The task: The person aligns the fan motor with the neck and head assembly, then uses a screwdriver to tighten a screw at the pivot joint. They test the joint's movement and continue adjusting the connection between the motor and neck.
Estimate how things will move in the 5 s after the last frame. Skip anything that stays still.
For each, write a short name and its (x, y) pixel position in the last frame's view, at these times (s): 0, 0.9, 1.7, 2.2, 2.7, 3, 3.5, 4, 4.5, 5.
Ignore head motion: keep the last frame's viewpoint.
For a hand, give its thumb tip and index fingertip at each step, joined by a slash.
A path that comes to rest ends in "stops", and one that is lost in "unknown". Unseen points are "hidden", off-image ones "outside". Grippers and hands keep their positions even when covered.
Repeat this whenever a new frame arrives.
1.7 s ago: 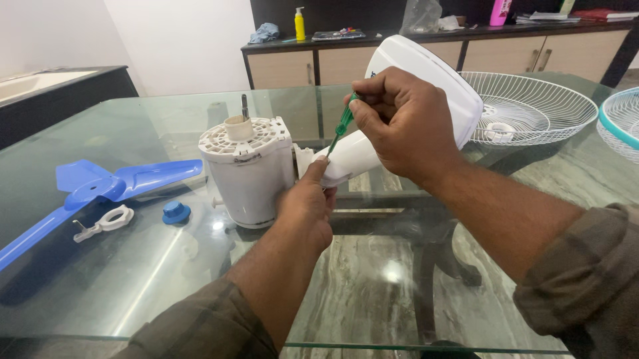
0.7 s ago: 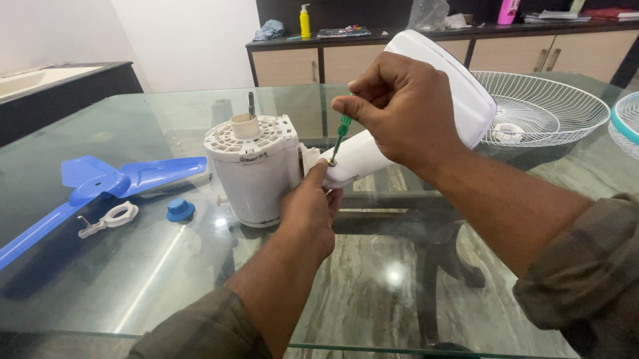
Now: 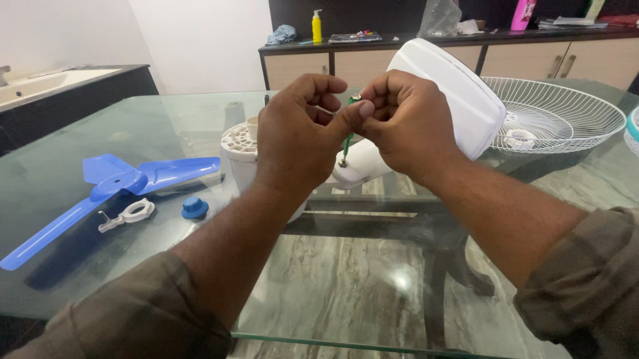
left hand: (370, 108)/(341, 95) (349, 119)/(350, 108) (361, 117)/(359, 104) (349, 118)/(354, 112) (360, 121)/(364, 111) (346, 109)/(356, 108) (351, 112)/(354, 104) (362, 122)/(362, 116) (360, 117)/(369, 107) (359, 115)/(366, 113)
right hand: (351, 109)/(363, 106) (349, 126)/(352, 121) (344, 131)/(347, 132) (347, 141)/(349, 135) (346, 140)/(353, 136) (347, 136)/(344, 127) (347, 138)/(350, 129) (346, 136)/(347, 131) (345, 133)/(349, 136) (344, 133)/(343, 133)

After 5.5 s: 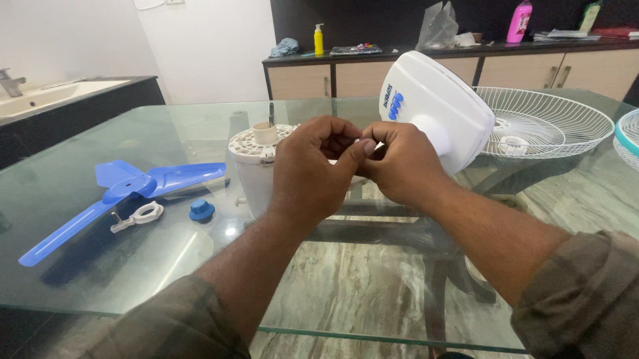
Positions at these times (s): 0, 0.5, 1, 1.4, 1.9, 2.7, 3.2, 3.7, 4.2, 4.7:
green screwdriver: (356, 146) (350, 154) (355, 148) (355, 143) (361, 146) (375, 203) (354, 183) (359, 168) (357, 151) (359, 160)
left hand: (373, 144)/(359, 135) (359, 137)/(358, 135) (356, 138)/(352, 130) (365, 140)/(369, 136) (374, 154)/(360, 140) (374, 215)/(393, 200) (337, 174)/(354, 203) (349, 160)/(368, 173) (352, 138)/(358, 163) (358, 178)/(342, 162)
right hand: (347, 159)/(357, 158) (350, 157)/(351, 153) (348, 153)/(360, 159) (344, 164)/(354, 149) (353, 159)/(363, 163) (369, 170)/(360, 194) (354, 169)/(349, 186) (356, 171)/(347, 181) (355, 151)/(352, 134) (357, 152)/(368, 143)

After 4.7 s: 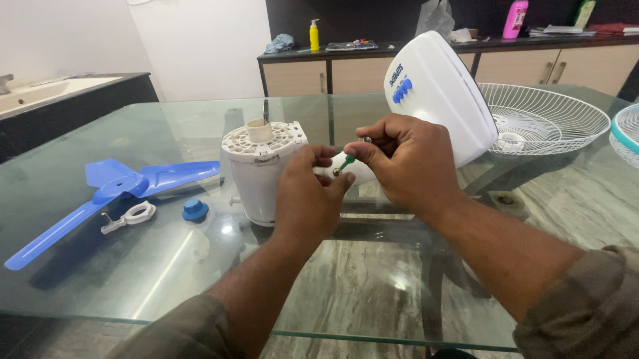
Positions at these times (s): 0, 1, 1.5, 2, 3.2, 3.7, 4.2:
green screwdriver: (351, 157) (346, 158) (343, 191) (349, 185) (348, 188) (348, 204) (343, 213)
left hand: (350, 175)/(335, 159) (346, 163)/(348, 153) (342, 196)/(341, 176) (351, 198)/(346, 172) (344, 193)/(350, 171) (331, 195)/(347, 204) (346, 198)/(351, 208)
right hand: (349, 148)/(360, 139) (352, 164)/(350, 146) (340, 216)/(350, 196) (343, 201)/(361, 188) (350, 196)/(348, 181) (347, 227)/(363, 225) (341, 217)/(341, 227)

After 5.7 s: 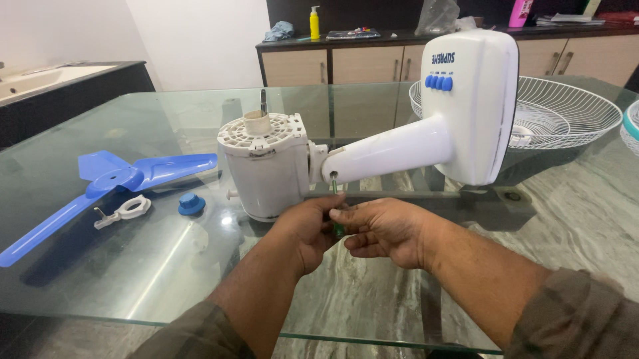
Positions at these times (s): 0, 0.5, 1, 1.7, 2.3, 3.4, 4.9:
green screwdriver: (337, 209) (339, 209) (337, 209) (337, 208) (339, 206) (346, 198) (346, 200)
left hand: (339, 192)/(344, 202) (333, 198)/(344, 205) (334, 194)/(343, 203) (338, 193)/(346, 205) (338, 194)/(345, 202) (334, 181)/(351, 189) (342, 187)/(353, 194)
right hand: (336, 211)/(334, 221) (342, 211)/(335, 220) (338, 212)/(334, 223) (336, 212)/(334, 225) (338, 209)/(335, 223) (355, 192)/(347, 199) (340, 223)/(358, 206)

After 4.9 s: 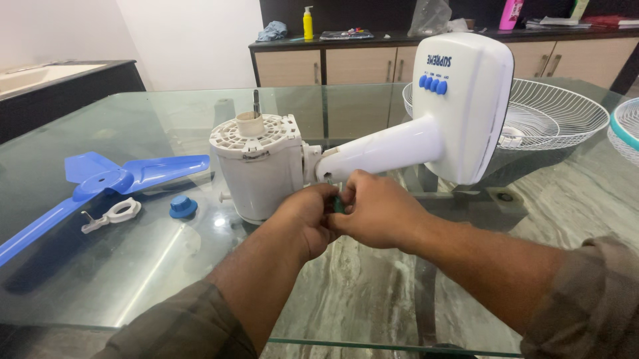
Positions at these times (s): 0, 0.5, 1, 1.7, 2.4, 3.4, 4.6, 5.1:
green screwdriver: (337, 202) (338, 200) (340, 206) (343, 204) (352, 209) (502, 143) (490, 166) (494, 164)
white fan motor housing: (258, 168) (258, 168) (258, 168) (258, 168) (258, 168) (257, 161) (255, 153) (251, 150)
left hand: (333, 189)/(345, 196) (332, 184)/(348, 200) (334, 184)/(344, 195) (334, 190)/(345, 198) (331, 190)/(344, 200) (305, 196)/(233, 178) (224, 113)/(214, 132) (230, 135)/(225, 138)
right hand: (332, 226)/(349, 208) (334, 207)/(338, 214) (346, 195)/(330, 209) (346, 201)/(333, 210) (359, 203)/(343, 214) (451, 155)/(496, 155) (444, 172)/(482, 175) (446, 170)/(489, 172)

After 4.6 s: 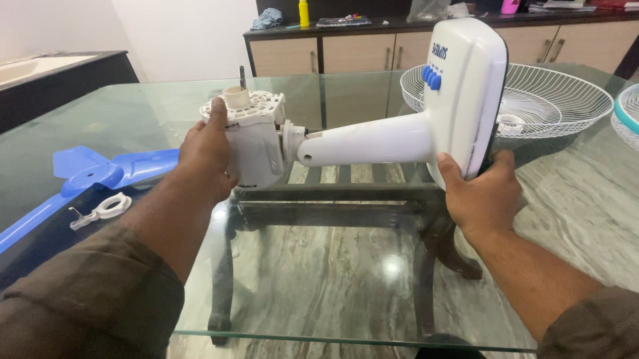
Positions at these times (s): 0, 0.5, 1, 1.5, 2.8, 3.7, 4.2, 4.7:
green screwdriver: (489, 153) (493, 151) (492, 152) (500, 147) (385, 211) (378, 224) (368, 229) (373, 223)
white wing knob with metal bolt: (82, 220) (82, 220) (82, 220) (82, 220) (85, 205) (341, 205) (358, 202) (387, 185)
left hand: (215, 99)/(206, 120) (222, 122)/(218, 126) (237, 121)/(211, 129) (239, 151)/(214, 146) (94, 203)/(89, 199) (330, 209)/(348, 185) (354, 227)/(342, 165) (352, 227)/(343, 228)
right hand: (441, 159)/(481, 162) (444, 157)/(487, 159) (444, 158)/(486, 162) (447, 159)/(498, 157) (376, 221)/(396, 213) (376, 234)/(373, 209) (369, 243)/(353, 215) (384, 204)/(386, 179)

